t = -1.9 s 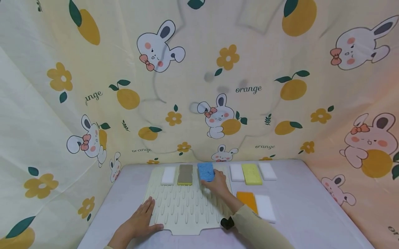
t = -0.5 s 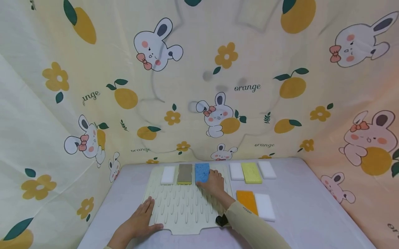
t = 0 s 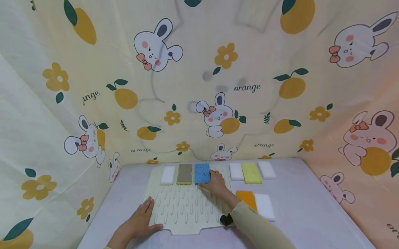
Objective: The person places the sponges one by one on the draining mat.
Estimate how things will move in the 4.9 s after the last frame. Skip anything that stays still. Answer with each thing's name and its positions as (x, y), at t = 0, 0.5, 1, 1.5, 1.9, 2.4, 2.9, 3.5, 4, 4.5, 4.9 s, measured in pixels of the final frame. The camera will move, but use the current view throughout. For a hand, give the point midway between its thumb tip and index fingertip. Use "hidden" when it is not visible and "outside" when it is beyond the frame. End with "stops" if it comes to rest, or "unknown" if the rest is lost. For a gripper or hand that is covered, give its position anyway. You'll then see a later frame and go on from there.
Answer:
white sponge: (267, 169) (267, 169) (267, 169) (267, 169) (267, 169) (267, 169) (267, 169) (266, 169) (266, 169) (267, 169) (260, 166)
right hand: (208, 177) (216, 177) (229, 174) (244, 173) (258, 172) (269, 171) (273, 173) (273, 173) (273, 173) (273, 172) (266, 170)

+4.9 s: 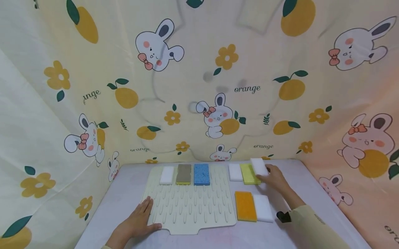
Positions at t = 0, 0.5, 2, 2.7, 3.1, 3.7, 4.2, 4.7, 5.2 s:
white sponge: (259, 167) (247, 167) (222, 170) (218, 171) stops
right hand: (265, 171) (251, 171) (226, 175) (222, 176) (222, 177) (222, 178) (225, 175) (235, 178) (245, 183)

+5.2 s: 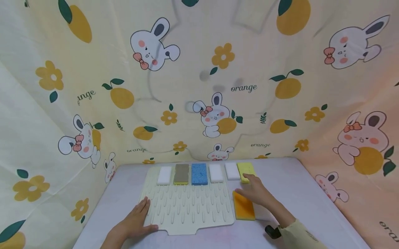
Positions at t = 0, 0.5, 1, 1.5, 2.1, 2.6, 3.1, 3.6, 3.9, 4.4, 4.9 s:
white sponge: (261, 212) (261, 212) (261, 212) (258, 204) (259, 205) (264, 200) (255, 196) (240, 195) (229, 193) (214, 191) (199, 188)
right hand: (243, 183) (253, 192) (261, 200) (264, 204) (265, 206) (270, 200) (261, 196) (247, 194) (236, 193) (221, 191) (206, 189)

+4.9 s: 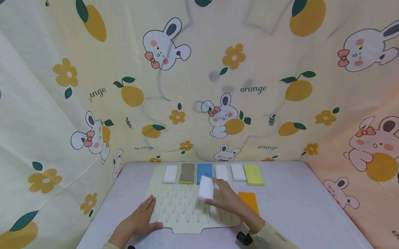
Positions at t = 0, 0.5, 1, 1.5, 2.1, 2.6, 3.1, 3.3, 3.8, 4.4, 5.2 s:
white sponge: (206, 188) (191, 192) (180, 195) (171, 199) (166, 200) stops
right hand: (212, 189) (197, 192) (185, 196) (176, 200) (172, 201) (171, 201) (178, 198) (184, 195) (204, 193) (234, 192) (253, 201)

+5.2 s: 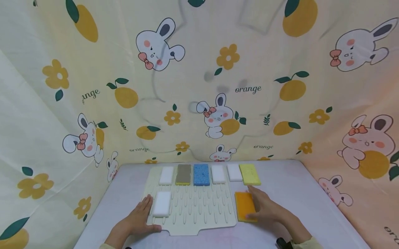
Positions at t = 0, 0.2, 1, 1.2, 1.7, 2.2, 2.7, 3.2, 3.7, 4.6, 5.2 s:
orange sponge: (245, 206) (245, 206) (245, 206) (245, 205) (238, 201) (226, 198) (212, 200) (199, 199) (188, 201) (181, 203) (181, 203)
right hand: (250, 201) (250, 204) (252, 206) (252, 205) (244, 200) (232, 197) (219, 199) (206, 199) (195, 200) (188, 202) (187, 202)

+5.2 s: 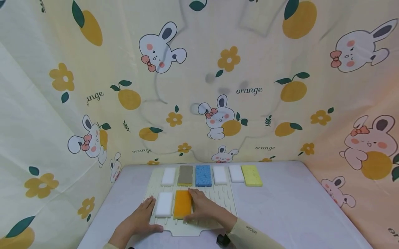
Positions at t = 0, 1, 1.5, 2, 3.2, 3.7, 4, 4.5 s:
right hand: (189, 203) (201, 197) (219, 194) (238, 190) (256, 179) stops

